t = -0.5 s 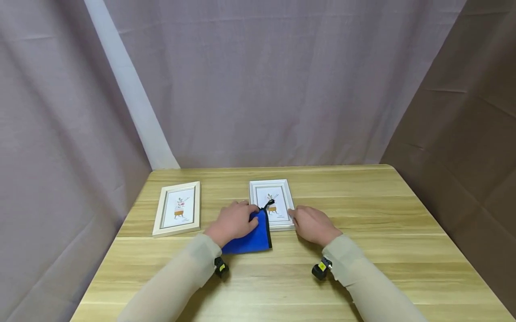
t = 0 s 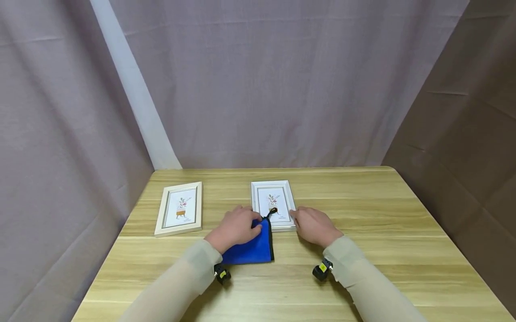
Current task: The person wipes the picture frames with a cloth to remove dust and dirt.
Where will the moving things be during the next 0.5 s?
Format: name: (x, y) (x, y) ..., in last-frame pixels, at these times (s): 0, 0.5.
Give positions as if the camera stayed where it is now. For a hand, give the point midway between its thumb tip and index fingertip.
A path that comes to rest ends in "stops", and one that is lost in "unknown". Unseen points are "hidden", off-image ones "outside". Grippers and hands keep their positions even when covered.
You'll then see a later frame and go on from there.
blue cloth with black trim: (249, 242) (261, 240)
left hand: (271, 224) (284, 225)

